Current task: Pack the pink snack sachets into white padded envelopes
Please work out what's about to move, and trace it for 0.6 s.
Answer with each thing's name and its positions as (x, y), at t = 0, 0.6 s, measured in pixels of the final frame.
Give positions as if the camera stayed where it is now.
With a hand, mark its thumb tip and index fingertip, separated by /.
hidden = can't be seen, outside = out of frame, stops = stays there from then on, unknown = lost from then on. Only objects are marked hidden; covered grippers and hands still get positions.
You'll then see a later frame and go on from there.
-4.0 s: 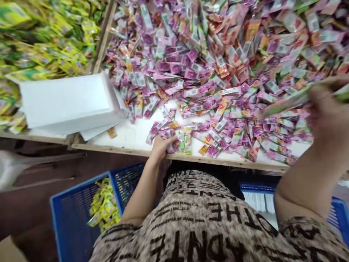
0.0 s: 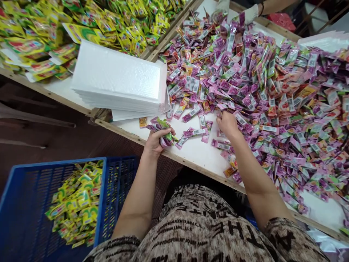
right hand: (219, 117)/(220, 115) (208, 111)/(210, 110)

